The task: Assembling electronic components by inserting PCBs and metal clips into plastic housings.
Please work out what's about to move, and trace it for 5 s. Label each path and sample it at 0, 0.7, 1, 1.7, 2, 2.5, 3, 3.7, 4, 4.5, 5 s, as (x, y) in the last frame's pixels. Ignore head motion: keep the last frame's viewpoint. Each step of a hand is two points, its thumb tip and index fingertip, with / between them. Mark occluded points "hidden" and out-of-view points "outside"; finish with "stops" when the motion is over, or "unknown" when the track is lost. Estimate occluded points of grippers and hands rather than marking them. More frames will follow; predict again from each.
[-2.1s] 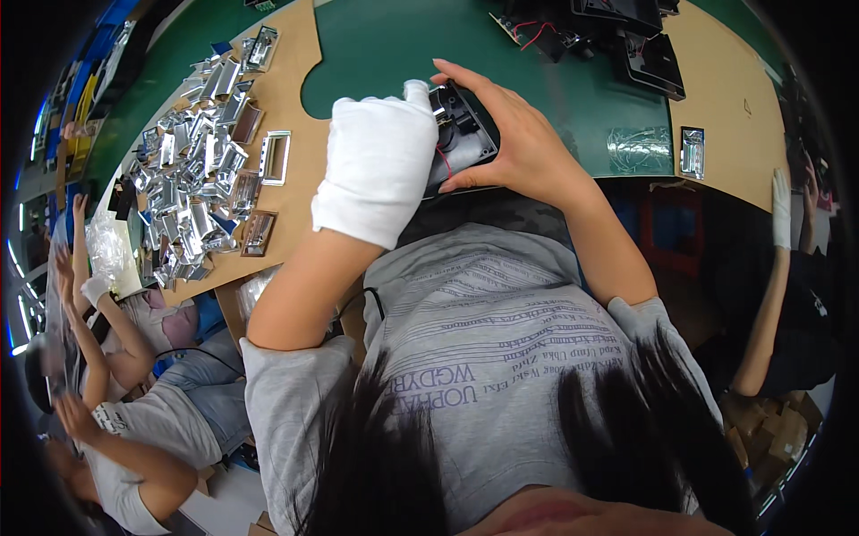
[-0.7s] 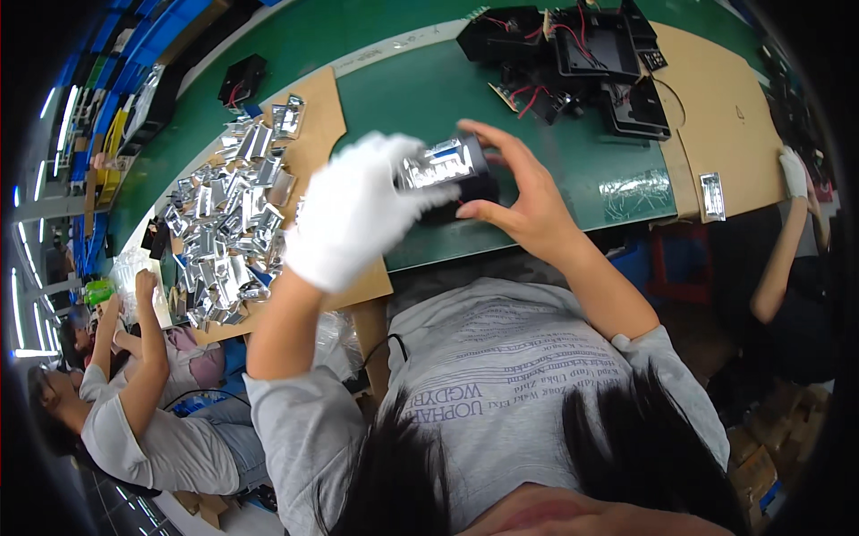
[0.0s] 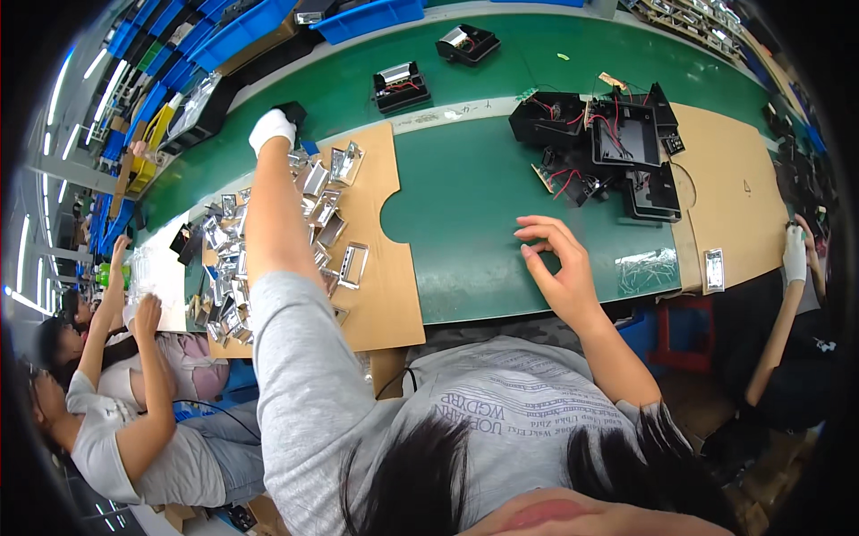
black plastic housing: (287, 118) (492, 266) (495, 262) (486, 257) (477, 267) stops
green circuit board with wires: hidden (451, 229) (458, 224) (489, 247) (492, 266) (485, 252) (499, 248) (487, 268) (487, 269) (480, 266) (478, 266)
shiny metal clip: (330, 318) (330, 318) (330, 318) (330, 318) (330, 318) (330, 318) (331, 323) (332, 329) (448, 243) (476, 247) (475, 250)
left hand: (288, 117)/(283, 118) (482, 302)/(481, 295) (499, 301)/(497, 294) (482, 297)/(479, 284) (429, 301)/(419, 285) (465, 259)/(450, 234) (396, 299)/(377, 273) (338, 324)/(331, 311) (412, 263)/(416, 231) (443, 261)/(454, 236) (472, 275)/(455, 237)
right hand: (527, 255)/(518, 237) (535, 236)/(528, 217) (484, 202)/(489, 199) (505, 255)/(502, 235) (505, 266)/(498, 246) (502, 258)/(496, 247) (512, 259)/(517, 241) (508, 268)/(512, 259) (505, 274)/(508, 263) (501, 268)/(505, 262) (507, 266)/(515, 259)

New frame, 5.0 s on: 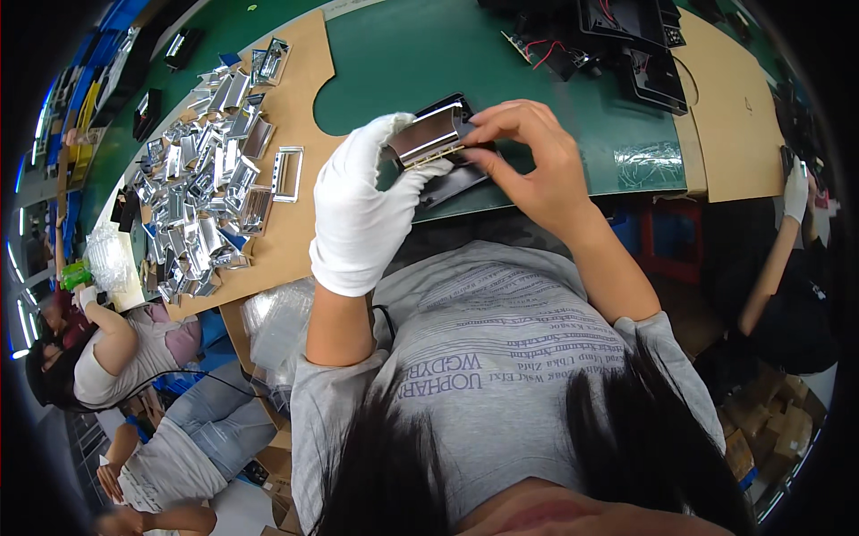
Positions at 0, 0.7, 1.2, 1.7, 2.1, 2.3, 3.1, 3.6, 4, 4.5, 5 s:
black plastic housing: (447, 167) (449, 168) (447, 166) (445, 160) (449, 157) (456, 156) (472, 163) (406, 70) outside stops
black plastic housing: hidden hidden hidden hidden hidden hidden hidden hidden outside outside (467, 147)
green circuit board with wires: (436, 155) (433, 144) (437, 138) (428, 135) (426, 134) (434, 136) hidden hidden hidden hidden hidden
green circuit board with wires: hidden hidden hidden hidden hidden hidden hidden hidden outside outside (490, 95)
shiny metal clip: (429, 135) (428, 123) (430, 120) (421, 118) (419, 115) (431, 117) (445, 115) (364, 61) hidden hidden hidden
left hand: (431, 168)/(402, 122) (434, 152)/(403, 109) (432, 151)/(404, 109) (430, 148)/(402, 106) (425, 144)/(397, 102) (430, 143)/(412, 109) (430, 139)/(409, 119) (359, 47)/(353, 44) outside outside (404, 177)/(416, 158)
right hand: (475, 153)/(484, 143) (478, 150)/(478, 132) (473, 146)/(478, 141) (470, 147)/(477, 142) (470, 149)/(476, 141) (472, 145)/(477, 130) (475, 130)/(480, 104) (491, 134)/(493, 105) (483, 142)/(482, 120) (482, 151)/(479, 132) (516, 96)/(516, 86)

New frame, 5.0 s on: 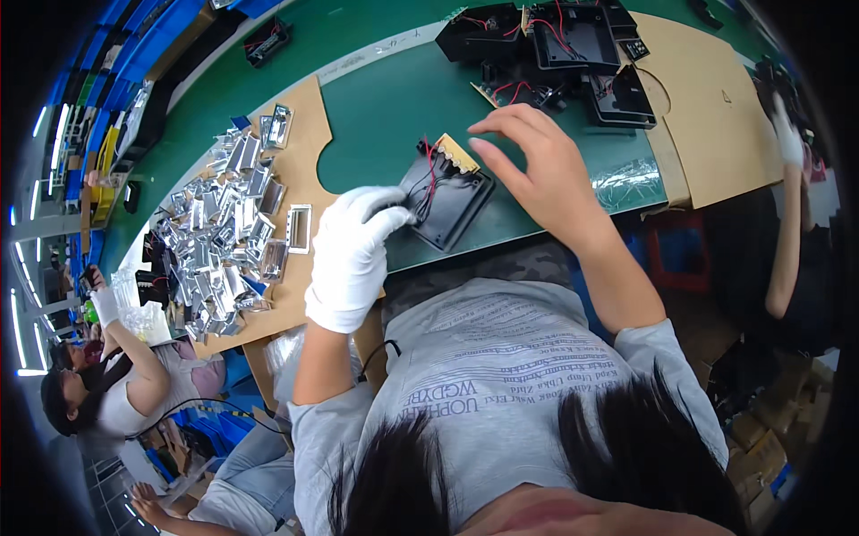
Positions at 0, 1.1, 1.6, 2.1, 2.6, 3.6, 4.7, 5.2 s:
black plastic housing: (446, 198) (451, 207) (451, 207) (465, 202) (446, 222) stops
green circuit board with wires: (455, 153) (437, 191) (438, 168) (442, 158) (454, 166) (436, 200) (444, 191) (432, 189)
shiny metal clip: (298, 228) (298, 228) (298, 228) (298, 228) (298, 228) (428, 170) (439, 169) (428, 168)
left hand: (397, 227)/(405, 211) (419, 186)/(413, 163) (421, 197)/(412, 180) (443, 188)/(431, 181) (442, 260)/(440, 243) (402, 198)/(412, 154) (446, 206)/(419, 163) (435, 199)/(410, 160)
right hand: (486, 145)/(486, 136) (456, 199)/(448, 175) (457, 174)/(455, 156) (454, 177)/(460, 155) (465, 174)/(465, 154) (455, 202)/(459, 188) (477, 188)/(486, 173) (480, 191)/(471, 154)

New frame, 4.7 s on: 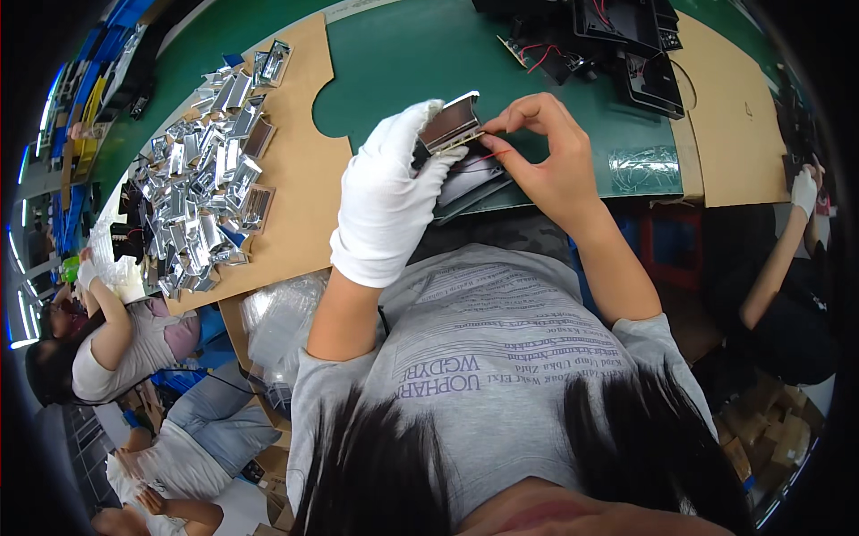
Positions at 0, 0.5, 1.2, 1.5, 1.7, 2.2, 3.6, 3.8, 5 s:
black plastic housing: (467, 177) (462, 168) (461, 168) (468, 169) (468, 171) (461, 168) outside stops
black plastic housing: hidden hidden hidden (252, 13) (252, 13) (252, 13) (200, 46) outside (452, 173)
green circuit board with wires: (459, 141) (446, 136) (437, 137) hidden hidden hidden hidden hidden hidden
green circuit board with wires: hidden hidden hidden hidden hidden outside hidden hidden (446, 130)
shiny metal clip: (450, 121) (436, 119) (428, 120) (442, 132) (445, 127) (431, 128) outside hidden hidden
left hand: (455, 159)/(432, 109) (444, 151)/(422, 105) (432, 151)/(412, 107) (433, 153)/(424, 116) (431, 152)/(421, 128) (440, 153)/(427, 116) (207, 52)/(198, 56) (239, 33)/(233, 23) (416, 151)/(400, 135)
right hand: (490, 146)/(503, 130) (494, 149)/(490, 108) (492, 149)/(484, 109) (491, 150)/(483, 110) (492, 149)/(484, 110) (500, 133)/(502, 94) (484, 169)/(481, 91) (489, 160)/(484, 93) (453, 119)/(454, 114)

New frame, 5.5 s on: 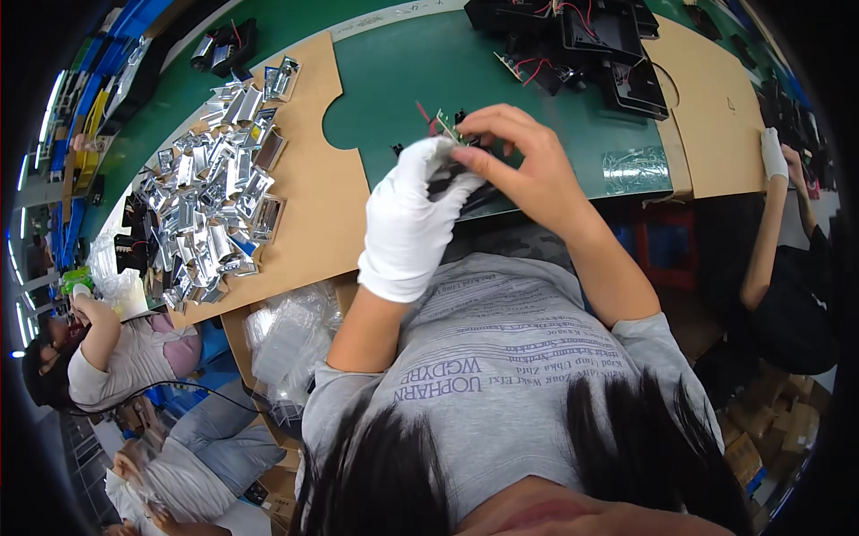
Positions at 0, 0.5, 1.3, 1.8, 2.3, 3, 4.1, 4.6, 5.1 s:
green circuit board with wires: (450, 130) (445, 114) (451, 107) (442, 113) (444, 113) (445, 147) (456, 156) (455, 161) (439, 169)
shiny metal clip: hidden hidden hidden hidden hidden hidden hidden (273, 231) (439, 139)
left hand: (465, 174)/(447, 147) (428, 169)/(418, 160) (423, 165)/(416, 154) (426, 163)/(433, 157) (429, 172)/(432, 166) (427, 138)/(446, 130) (280, 199)/(256, 205) (287, 224)/(272, 225) (416, 142)/(418, 121)
right hand: (464, 152)/(460, 130) (457, 136)/(446, 115) (457, 132)/(453, 113) (453, 135)/(450, 111) (455, 136)/(451, 112) (465, 155)/(458, 132) (473, 164)/(470, 150) (477, 172)/(478, 159) (473, 173)/(470, 163)

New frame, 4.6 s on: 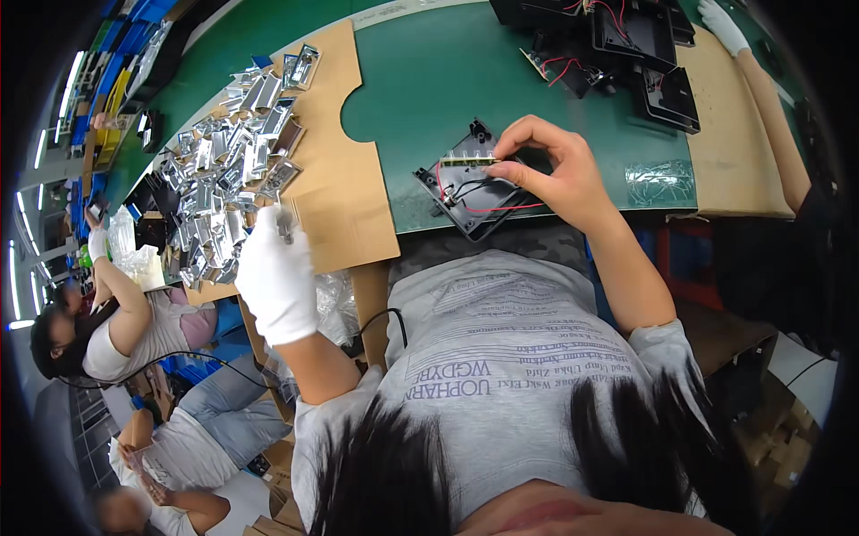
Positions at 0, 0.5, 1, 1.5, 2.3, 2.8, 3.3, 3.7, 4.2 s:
black plastic housing: (472, 185) (472, 185) (472, 185) (485, 194) (492, 182) (496, 182) (500, 181) (494, 182) (409, 24)
green circuit board with wires: (468, 161) (452, 168) (465, 166) (467, 161) (460, 161) hidden hidden hidden hidden
shiny metal clip: (286, 221) (451, 139) (455, 149) (456, 144) (450, 145) (466, 146) (465, 151) (460, 152) (385, 21)
left hand: (299, 215)/(285, 215) (426, 142)/(430, 118) (457, 177)/(450, 130) (456, 182)/(442, 131) (453, 179)/(438, 131) (449, 177)/(438, 137) (457, 173)/(435, 160) (455, 170)/(445, 147) (384, 16)/(381, 5)
right hand: (491, 173)/(493, 160) (486, 175)/(483, 165) (487, 167)/(516, 156) (490, 182)/(493, 134) (480, 204)/(474, 110) unknown

